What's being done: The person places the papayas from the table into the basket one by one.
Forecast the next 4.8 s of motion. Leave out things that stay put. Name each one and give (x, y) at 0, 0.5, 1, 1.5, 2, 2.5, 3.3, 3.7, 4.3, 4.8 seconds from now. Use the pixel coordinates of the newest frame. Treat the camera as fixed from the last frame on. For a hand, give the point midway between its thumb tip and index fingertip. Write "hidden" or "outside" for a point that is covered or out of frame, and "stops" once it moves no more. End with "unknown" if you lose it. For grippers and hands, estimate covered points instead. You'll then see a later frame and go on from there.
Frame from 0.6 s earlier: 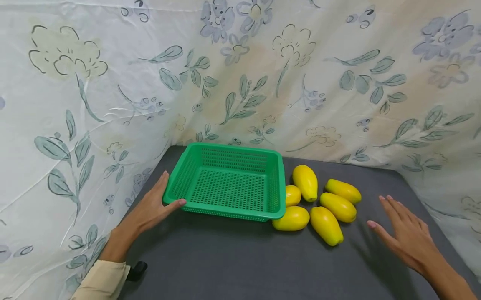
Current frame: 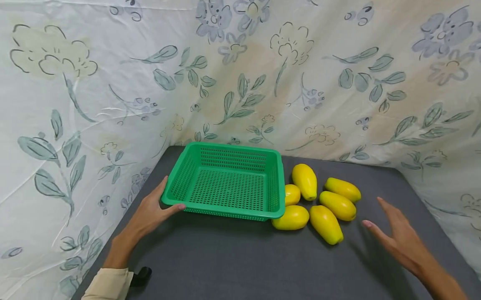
yellow papaya: (326, 225) (326, 225) (326, 225) (326, 225) (326, 223) (326, 223) (330, 220) (331, 211) (322, 206) (309, 201)
right hand: (374, 209) (363, 211) (343, 217) (330, 218) (327, 219) (328, 220) (335, 218) (336, 209) (326, 203) (314, 199)

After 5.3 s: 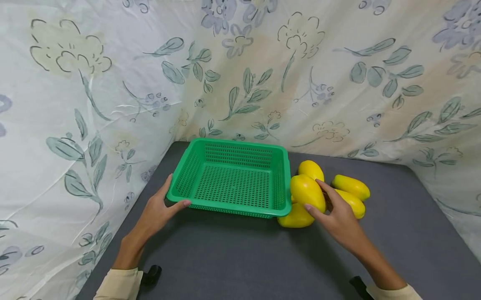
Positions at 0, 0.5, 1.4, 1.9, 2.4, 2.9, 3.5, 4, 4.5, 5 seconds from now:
yellow papaya: (307, 194) (295, 189) (275, 189) (270, 188) (260, 198) stops
right hand: (312, 192) (299, 186) (280, 187) (277, 185) (282, 185) (295, 187) (310, 189) (330, 189) (347, 191) (357, 193)

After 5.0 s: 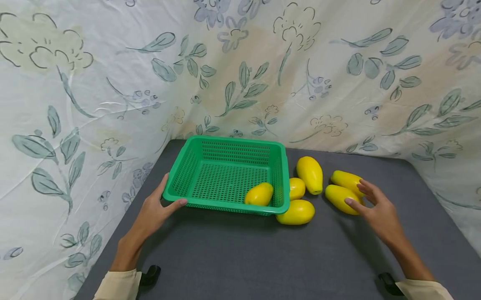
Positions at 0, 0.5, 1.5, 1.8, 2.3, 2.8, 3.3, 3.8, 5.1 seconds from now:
yellow papaya: (343, 200) (343, 200) (343, 198) (343, 199) (343, 198) (341, 193) (337, 183) (326, 180) (295, 180)
right hand: (356, 188) (353, 192) (347, 199) (347, 200) (347, 200) (348, 194) (344, 186) (335, 182) (304, 183)

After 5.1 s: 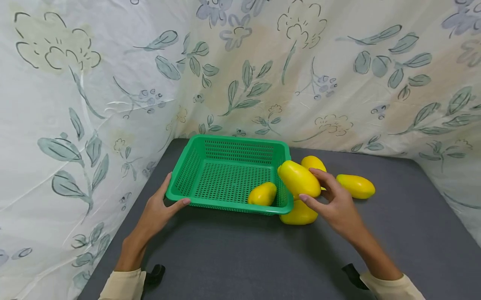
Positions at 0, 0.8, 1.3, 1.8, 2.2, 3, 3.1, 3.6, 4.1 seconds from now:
yellow papaya: (299, 180) (268, 194) (243, 193) stops
right hand: (308, 184) (291, 188) (299, 186) (311, 186) (319, 188) (347, 183) (349, 182) (363, 178) (368, 180)

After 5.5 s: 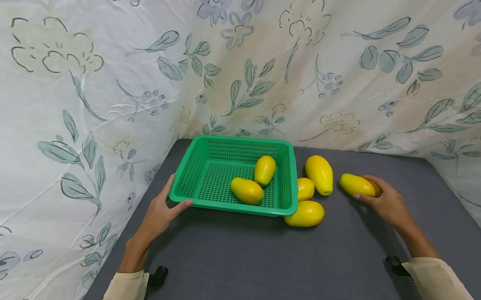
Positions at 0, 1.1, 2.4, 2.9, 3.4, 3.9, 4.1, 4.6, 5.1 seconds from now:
yellow papaya: (359, 187) (352, 179) (322, 175) (304, 181) (291, 184) (266, 191) stops
right hand: (362, 184) (356, 177) (326, 175) (309, 180) (295, 185) (296, 186) (297, 186) (300, 187) (304, 191)

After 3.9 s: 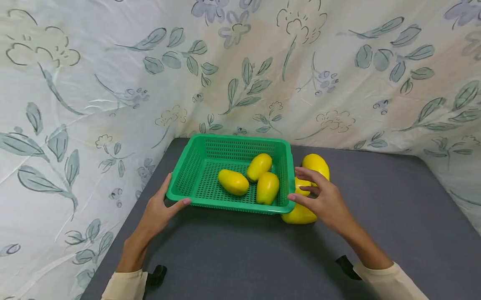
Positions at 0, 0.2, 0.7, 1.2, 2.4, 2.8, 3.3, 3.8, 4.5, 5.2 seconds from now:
yellow papaya: (300, 214) (300, 214) (300, 214) (300, 214) (300, 214) (300, 214) (302, 211) (302, 211) (315, 197) (318, 186)
right hand: (294, 182) (295, 182) (299, 183) (302, 188) (308, 198) (304, 204) (301, 209) (302, 210) (315, 197) (321, 184)

